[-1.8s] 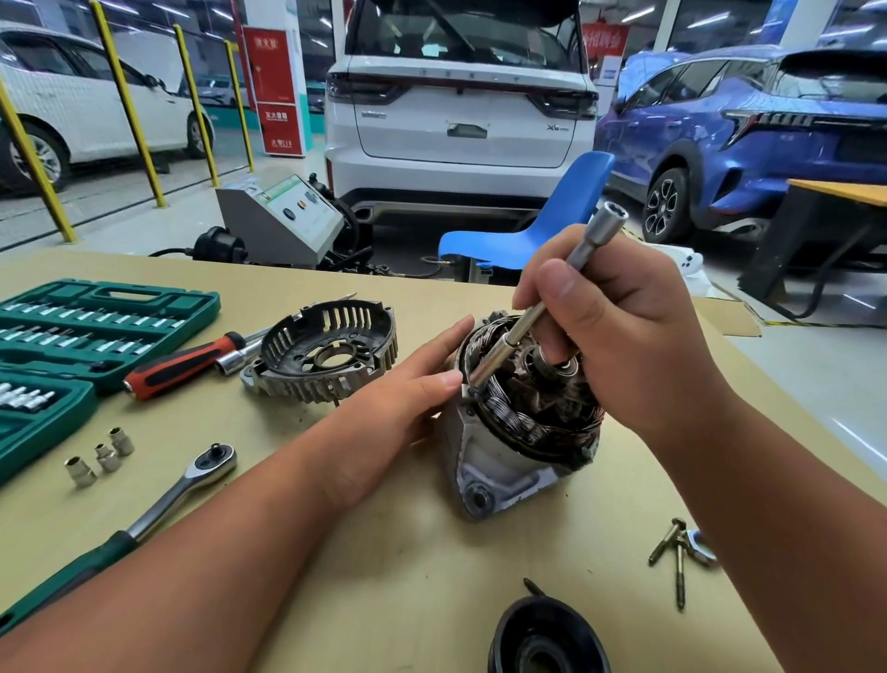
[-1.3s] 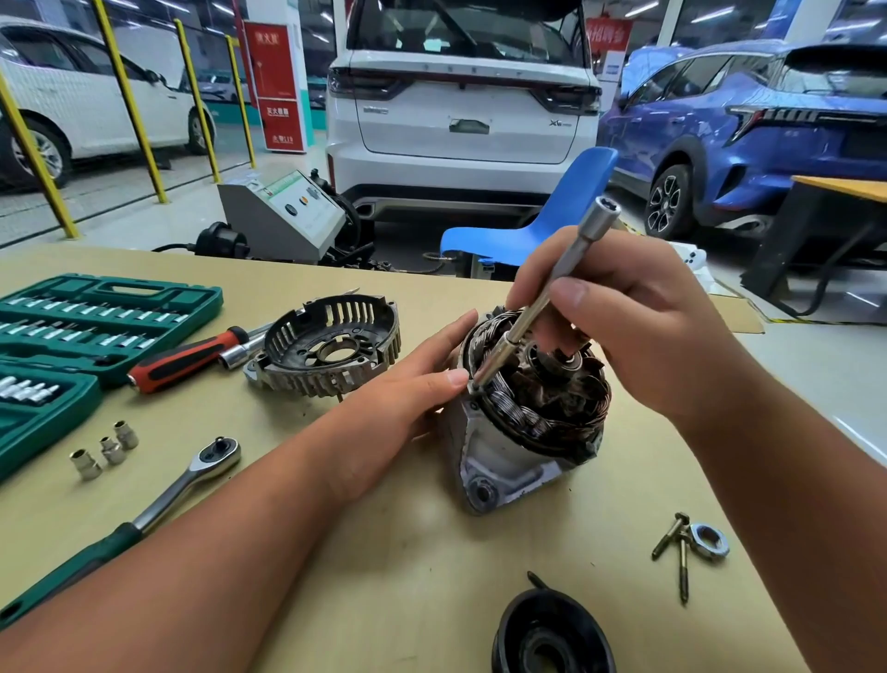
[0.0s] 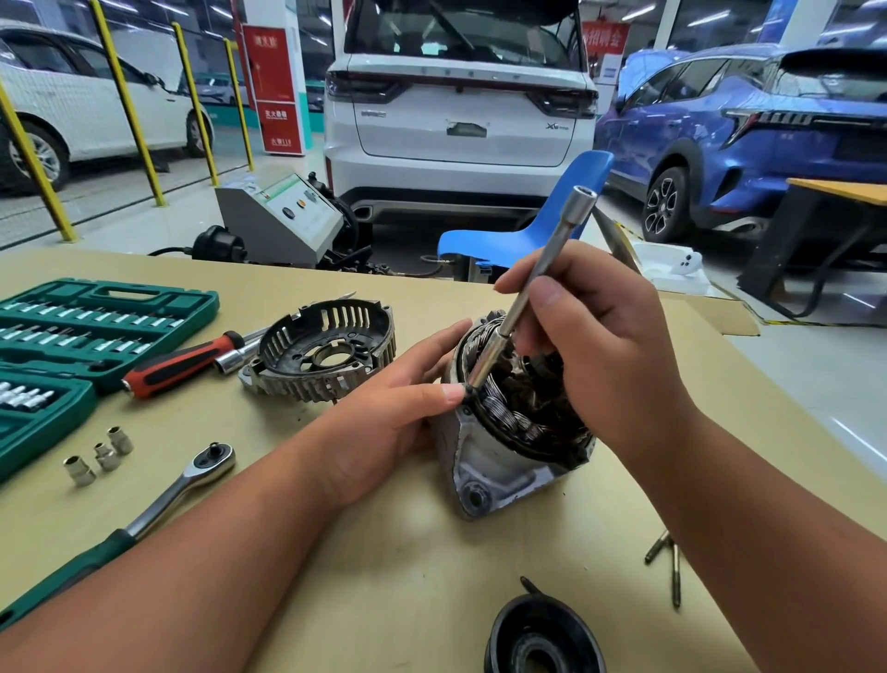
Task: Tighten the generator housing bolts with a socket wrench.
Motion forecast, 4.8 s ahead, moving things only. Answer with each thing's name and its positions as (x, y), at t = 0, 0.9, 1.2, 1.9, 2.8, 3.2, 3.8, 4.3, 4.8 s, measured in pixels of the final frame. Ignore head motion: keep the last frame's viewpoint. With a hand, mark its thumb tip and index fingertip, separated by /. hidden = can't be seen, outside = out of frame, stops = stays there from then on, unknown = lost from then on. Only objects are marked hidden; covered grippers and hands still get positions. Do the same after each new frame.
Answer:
left hand: (460, 403)/(476, 338) (453, 405)/(476, 337) (450, 405)/(480, 332) (434, 427)/(477, 329) (416, 407)/(468, 327) (450, 402)/(472, 325) (456, 402)/(479, 324) (453, 400)/(479, 324) (448, 400)/(476, 324)
right hand: (534, 280)/(505, 285) (506, 284)/(516, 286) (502, 286)/(505, 286) (520, 290)/(506, 293) (508, 279)/(529, 279) (522, 276)/(512, 277) (522, 272)/(512, 270) (510, 275)/(515, 273) (511, 279)/(523, 277)

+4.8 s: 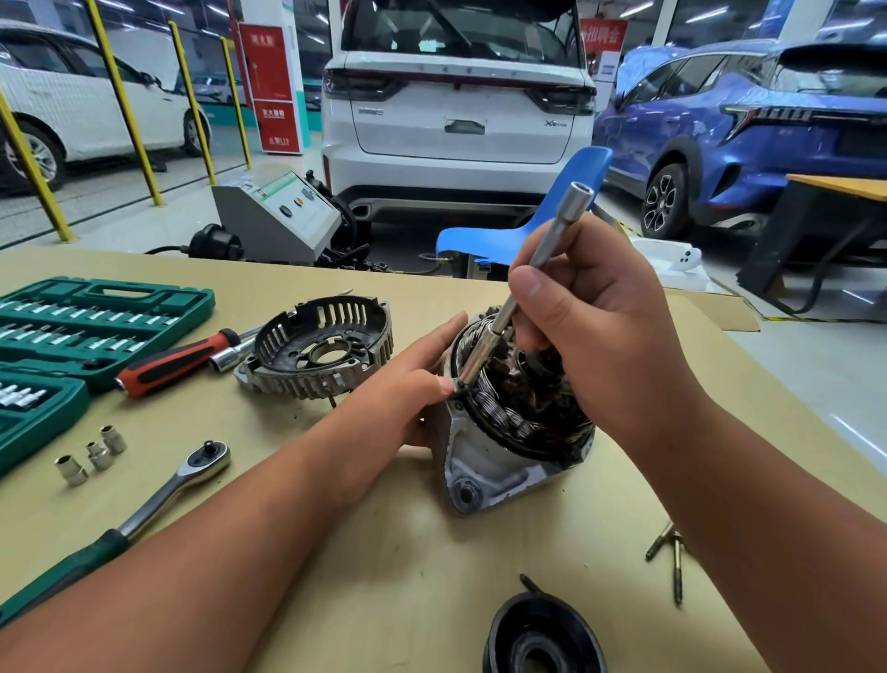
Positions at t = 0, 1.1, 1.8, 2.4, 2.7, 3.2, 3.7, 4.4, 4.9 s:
left hand: (446, 397)/(474, 320) (432, 406)/(470, 324) (426, 396)/(466, 322) (443, 402)/(472, 321) (428, 417)/(471, 325) stops
right hand: (509, 273)/(521, 270) (523, 267)/(503, 268) (522, 266)/(513, 261) (515, 267)/(506, 260) (508, 270)/(518, 273) (519, 270)/(502, 274) (524, 267)/(515, 261) (513, 269)/(509, 272) (521, 280)/(497, 279)

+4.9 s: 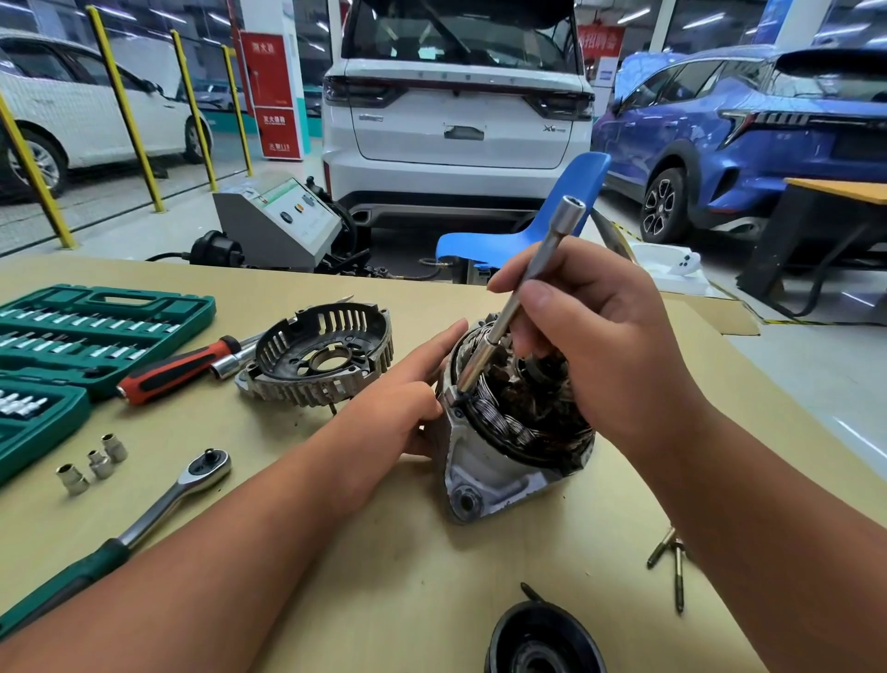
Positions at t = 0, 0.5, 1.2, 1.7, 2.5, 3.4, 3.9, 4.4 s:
right hand: (519, 287)/(496, 288) (500, 283)/(497, 279) (515, 276)/(498, 276) (504, 277)/(505, 274) (523, 276)/(495, 278) (512, 273)/(519, 279) (517, 280)/(500, 280) (518, 277)/(498, 275)

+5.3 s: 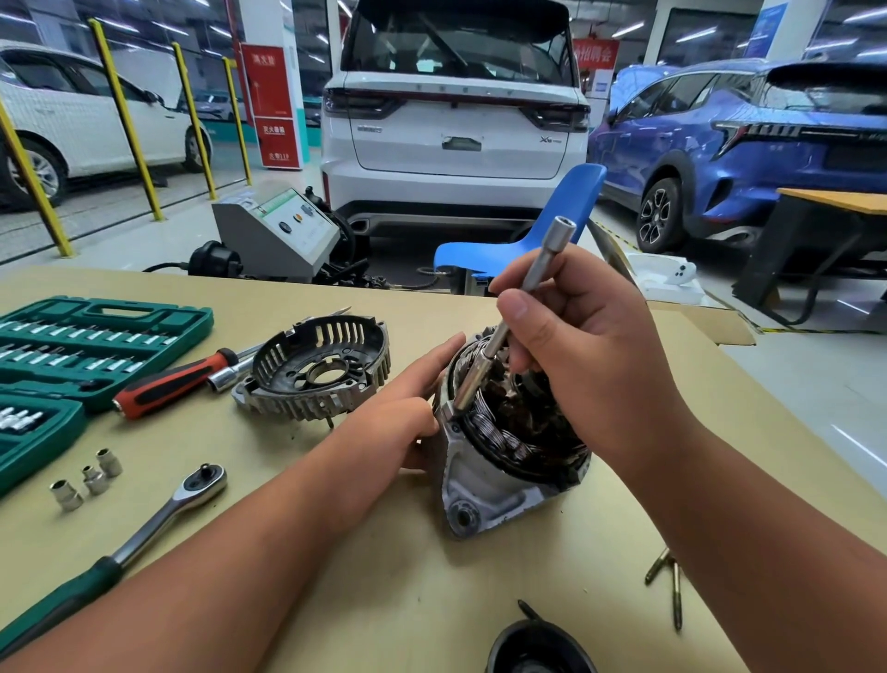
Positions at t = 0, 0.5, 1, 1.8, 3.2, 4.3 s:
left hand: (427, 438)/(476, 342) (426, 439)/(477, 344) (426, 436)/(474, 343) (437, 418)/(469, 340) (439, 435)/(475, 340) (436, 435)/(476, 342)
right hand: (499, 295)/(503, 293) (498, 293)/(511, 297) (504, 294)/(497, 296) (500, 297)/(511, 298) (520, 297)/(494, 297) (508, 293)/(506, 304)

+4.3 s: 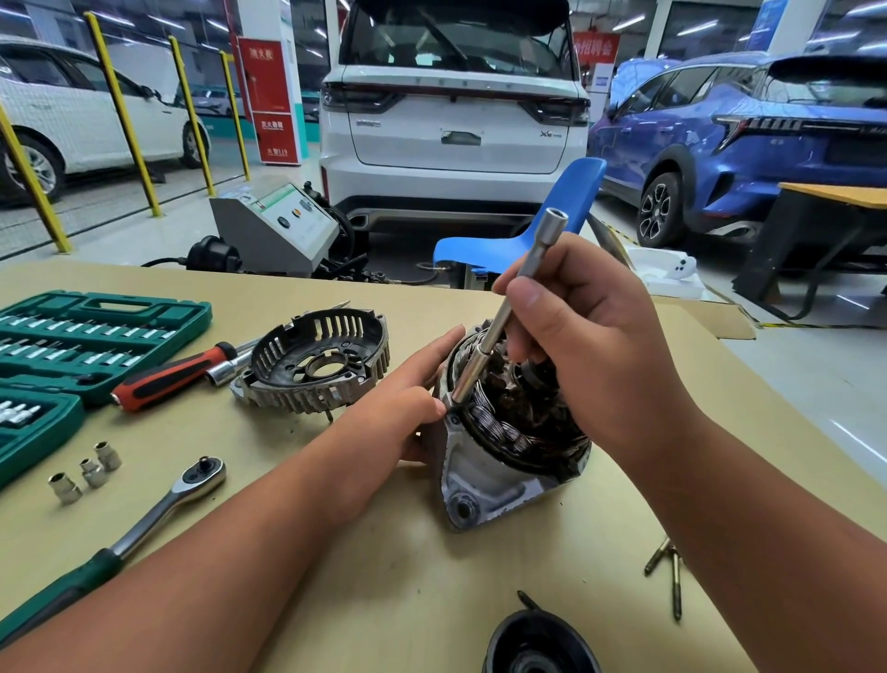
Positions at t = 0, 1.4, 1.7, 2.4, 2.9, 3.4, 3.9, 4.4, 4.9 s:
silver socket extension bar: (507, 304) (510, 306) (509, 306) (505, 304) (509, 306) (505, 311) (593, 250) (680, 241) (598, 264)
slotted metal generator rear cover: (315, 361) (315, 361) (315, 361) (315, 361) (315, 361) (315, 361) (315, 361) (326, 341) (332, 243)
generator housing with copper windings: (510, 426) (510, 426) (509, 426) (509, 426) (509, 426) (504, 425) (476, 465) stops
left hand: (435, 428)/(475, 334) (437, 426)/(474, 335) (439, 424)/(474, 336) (437, 423)/(470, 335) (439, 426)/(474, 333) (441, 404)/(474, 336) (413, 343)/(435, 297) (386, 373)/(336, 382) (225, 218)/(276, 198)
right hand: (507, 283)/(506, 294) (507, 284)/(493, 287) (505, 285)/(503, 301) (506, 282)/(491, 293) (503, 279)/(497, 296) (497, 287)/(490, 311) (617, 188)/(580, 234) (710, 171)/(668, 218) (543, 209)/(536, 221)

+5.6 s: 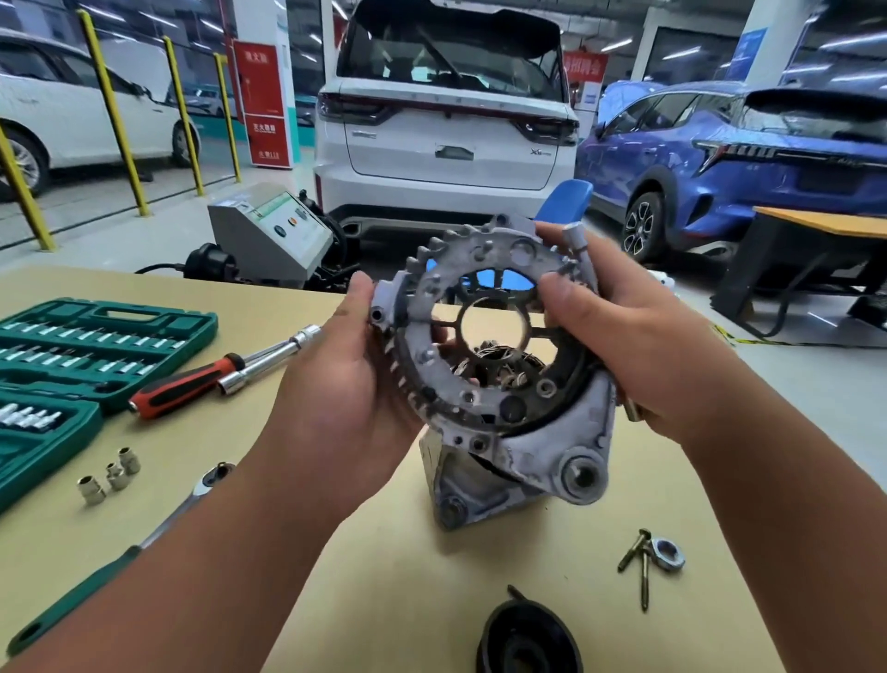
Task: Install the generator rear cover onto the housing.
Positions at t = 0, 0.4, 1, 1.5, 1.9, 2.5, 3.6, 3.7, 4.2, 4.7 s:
silver socket extension bar: (590, 278) (616, 310) (587, 327) (704, 449) (680, 433) (660, 433) (665, 425) (665, 427) (649, 442) (651, 440)
slotted metal generator rear cover: (492, 347) (557, 378) (543, 392) (539, 398) (540, 401) (532, 409) (534, 407) stops
left hand: (373, 275)/(439, 289) (361, 311)/(395, 332) (473, 386)/(477, 335) (485, 401)/(471, 340) (506, 436)/(470, 374) (511, 476)/(489, 337) (512, 480)/(479, 335) (520, 483)/(479, 334) (513, 466)/(478, 335) (504, 464)/(471, 333)
right hand: (541, 272)/(523, 227) (598, 322)/(562, 336) (567, 338)/(542, 355) (626, 420)/(609, 371) (621, 401)/(604, 365) (606, 402)/(594, 374) (610, 384)/(611, 375) (611, 386)/(611, 378) (604, 390)/(594, 387) (610, 378)/(602, 395)

